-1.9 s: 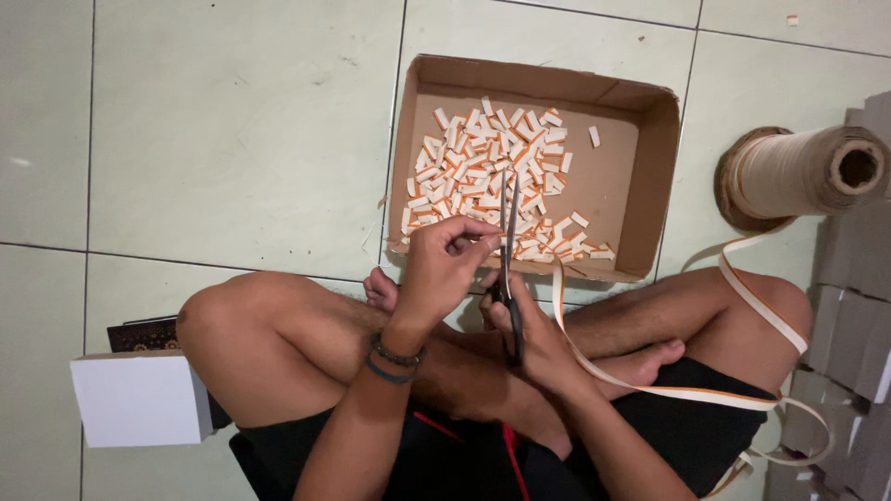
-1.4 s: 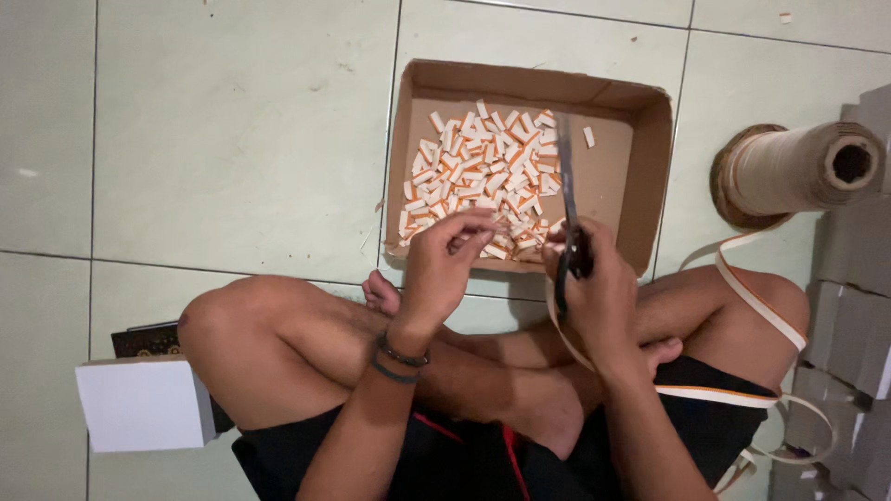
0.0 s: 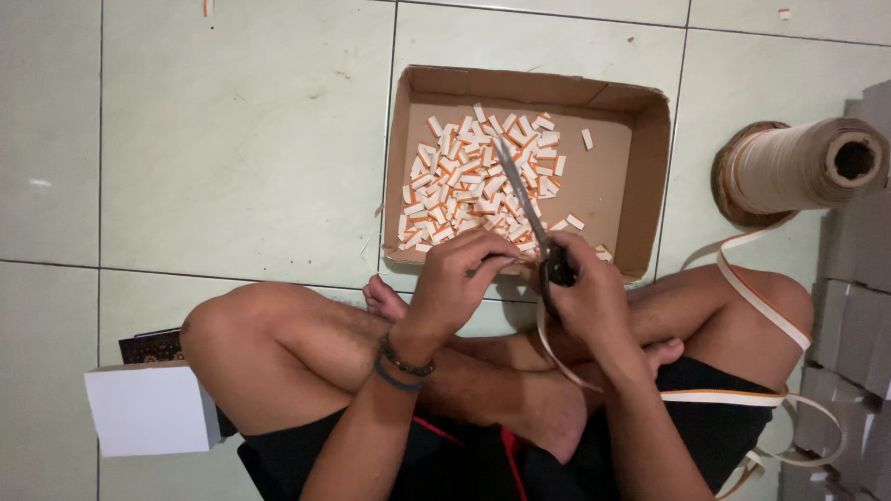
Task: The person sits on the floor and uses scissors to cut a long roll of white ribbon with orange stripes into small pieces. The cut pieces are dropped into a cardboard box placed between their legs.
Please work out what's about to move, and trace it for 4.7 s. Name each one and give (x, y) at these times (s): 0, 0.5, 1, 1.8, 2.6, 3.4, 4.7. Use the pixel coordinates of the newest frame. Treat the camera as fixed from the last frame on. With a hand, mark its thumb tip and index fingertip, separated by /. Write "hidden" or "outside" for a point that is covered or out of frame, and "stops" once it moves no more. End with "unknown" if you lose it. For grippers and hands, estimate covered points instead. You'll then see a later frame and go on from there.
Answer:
black-handled scissors: (539, 232) (566, 235) (579, 233) (565, 240) (492, 307) (501, 275) (506, 272)
long white ribbon with orange stripe: (560, 362) (548, 360) (543, 360) (543, 362) (607, 313) (632, 366) (630, 370)
left hand: (515, 256)/(521, 253) (511, 250)/(515, 240) (516, 259)/(519, 243) (523, 266)/(530, 256) (441, 215)/(439, 208) (484, 241)/(487, 232) (488, 245)/(492, 235)
right hand: (522, 271)/(539, 232) (525, 270)/(548, 232) (528, 268)/(553, 233) (532, 275)/(548, 238) (496, 355)/(497, 345) (489, 310)/(479, 285) (489, 305)/(484, 285)

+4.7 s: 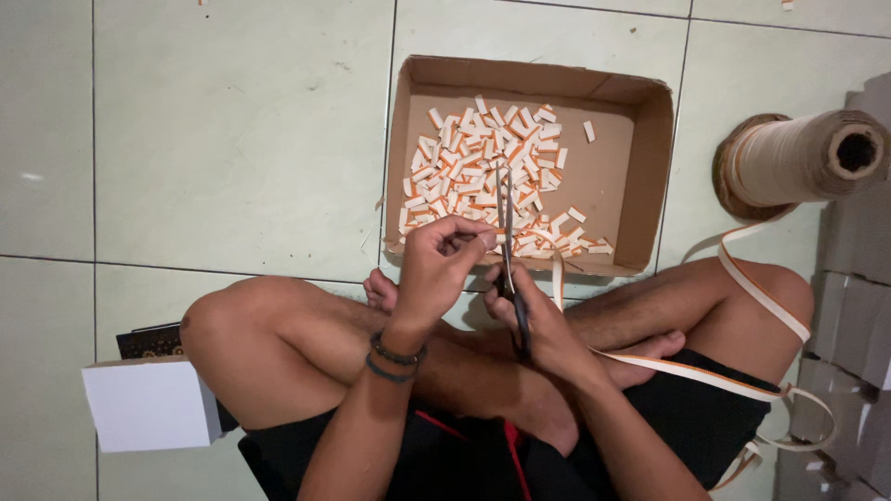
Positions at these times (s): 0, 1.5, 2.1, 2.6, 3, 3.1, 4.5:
black-handled scissors: (508, 264) (595, 253) (626, 239) (590, 243) (592, 247) (591, 243) (549, 251)
long white ribbon with orange stripe: (633, 360) (551, 294) (556, 284) (554, 304) (551, 297) (550, 295) (683, 367)
left hand: (491, 237)/(495, 227) (536, 277)/(532, 265) (523, 276)/(521, 267) (498, 264)/(491, 258) (457, 245)/(450, 237) (458, 239)/(447, 234) (510, 280)/(501, 276)
right hand: (491, 298)/(486, 278) (556, 304)/(571, 267) (574, 293)/(589, 257) (569, 295)/(573, 263) (569, 298)/(567, 263) (565, 293)/(568, 261) (531, 276)/(559, 252)

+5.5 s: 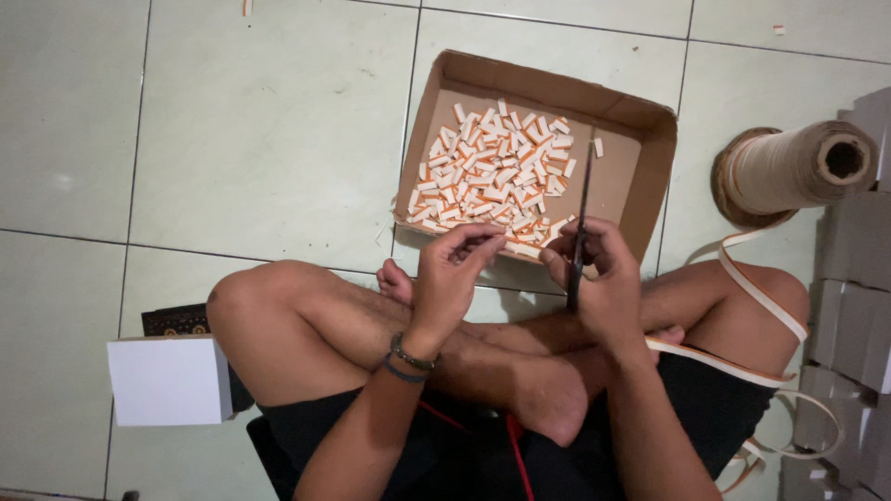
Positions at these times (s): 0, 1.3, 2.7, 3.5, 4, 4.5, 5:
black-handled scissors: (579, 234) (564, 238) (591, 225) (589, 226) (606, 229) (598, 229) (597, 230)
left hand: (505, 240)/(505, 229) (517, 252)/(517, 244) (515, 251)/(519, 243) (518, 254)/(521, 246) (525, 262)/(526, 244) stops

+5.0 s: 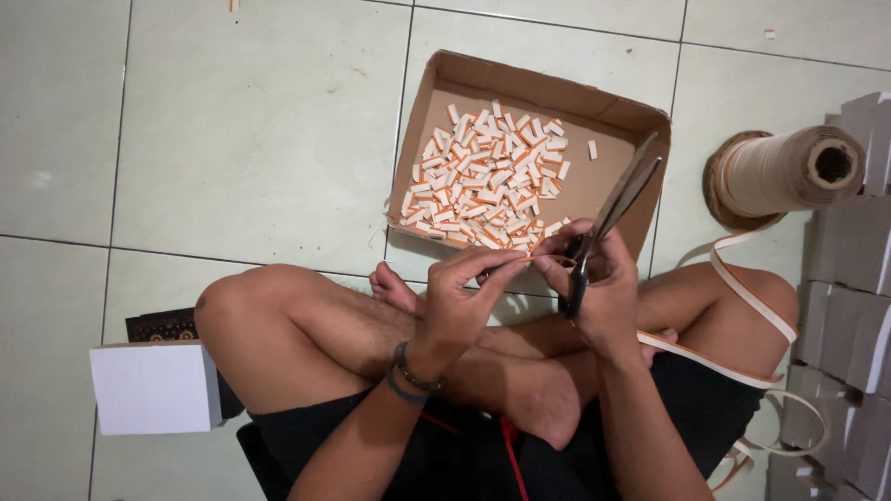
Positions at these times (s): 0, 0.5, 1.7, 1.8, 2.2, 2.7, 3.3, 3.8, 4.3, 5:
black-handled scissors: (594, 234) (591, 234) (577, 307) (536, 282) (512, 259) (517, 254) (516, 253) (517, 251) (605, 192) (628, 202)
long white ribbon with orange stripe: (661, 344) (660, 343) (641, 310) (638, 291) (641, 291) (641, 290) (639, 289) (631, 288) (679, 319) (589, 269)
left hand: (520, 261)/(529, 254) (519, 261)/(529, 254) (497, 199)/(505, 200) (491, 192)/(496, 195) (496, 205)/(502, 204) (503, 218)/(511, 211) (502, 220)/(511, 215) (505, 223)/(513, 217) (498, 222)/(492, 182) (517, 213)/(519, 211)
right hand: (537, 261)/(567, 228) (536, 262)/(564, 232) (549, 322)/(542, 290) (526, 320)/(508, 303) (499, 292)/(492, 277) (504, 286)/(495, 261) (508, 285)/(498, 262) (501, 283)/(496, 270) (585, 224)/(610, 197) (579, 231)/(589, 208)

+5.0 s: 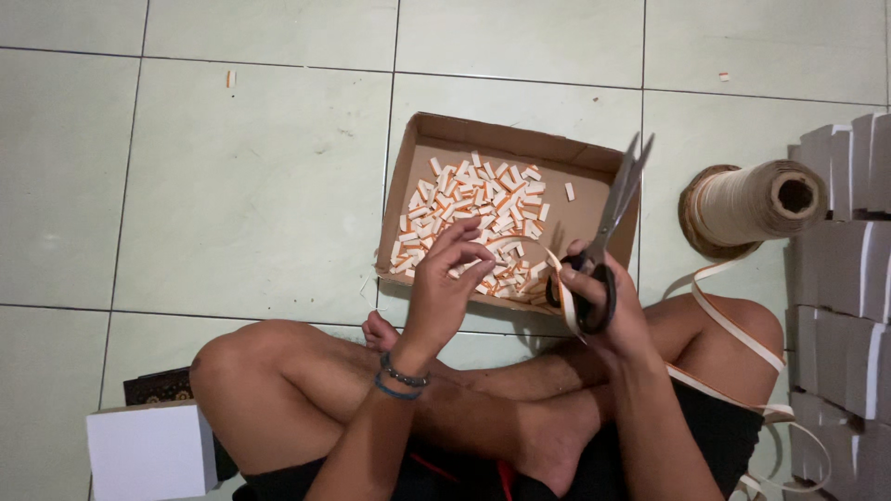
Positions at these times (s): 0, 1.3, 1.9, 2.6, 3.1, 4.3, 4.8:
black-handled scissors: (600, 244) (578, 256) (558, 262) (562, 263) (559, 262) (497, 331) (492, 314)
long white ribbon with orange stripe: (569, 309) (662, 359) (660, 358) (659, 357) (658, 356) (597, 322) (608, 323)
left hand: (493, 261)/(496, 259) (507, 282)/(493, 240) (511, 279)/(513, 268) (513, 282)/(513, 272) (512, 281)/(518, 278) (449, 241)/(451, 238) (456, 254)/(457, 251)
right hand: (556, 273)/(565, 250) (534, 279)/(561, 254) (529, 287)/(545, 258) (527, 290)/(548, 258) (527, 289)/(544, 258) (503, 368)/(484, 365) (481, 344)/(478, 339)

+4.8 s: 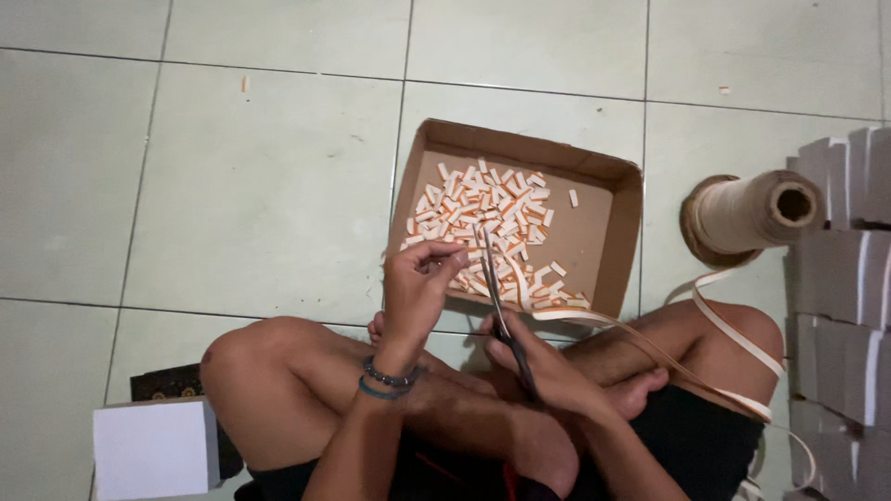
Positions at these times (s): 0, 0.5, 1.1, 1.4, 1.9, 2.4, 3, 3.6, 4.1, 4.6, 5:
black-handled scissors: (498, 313) (502, 302) (502, 297) (502, 298) (521, 295) (509, 249) (575, 242) (564, 250) (603, 252) (569, 269) (559, 273)
long white ribbon with orange stripe: (613, 323) (621, 325) (622, 323) (620, 322) (627, 318) (635, 315) (549, 314) (558, 327) (661, 346) (654, 350) (654, 364)
left hand: (465, 253)/(466, 250) (481, 269)/(484, 260) (484, 272)/(486, 261) (487, 273)/(492, 262) (483, 268)/(486, 246) (485, 269)/(482, 262) (512, 276)/(513, 271) (523, 279)/(524, 260) (510, 275)/(509, 268) (517, 283)/(515, 274) (520, 286)/(520, 276)
right hand: (488, 341)/(484, 338) (491, 330)/(479, 309) (493, 327)/(482, 310) (491, 328)/(481, 311) (492, 324)/(504, 294) (515, 288)/(518, 258) (537, 284)/(543, 257) (543, 293)/(532, 269) (526, 292)/(571, 250) (529, 289)/(556, 262) (528, 295)/(545, 262)

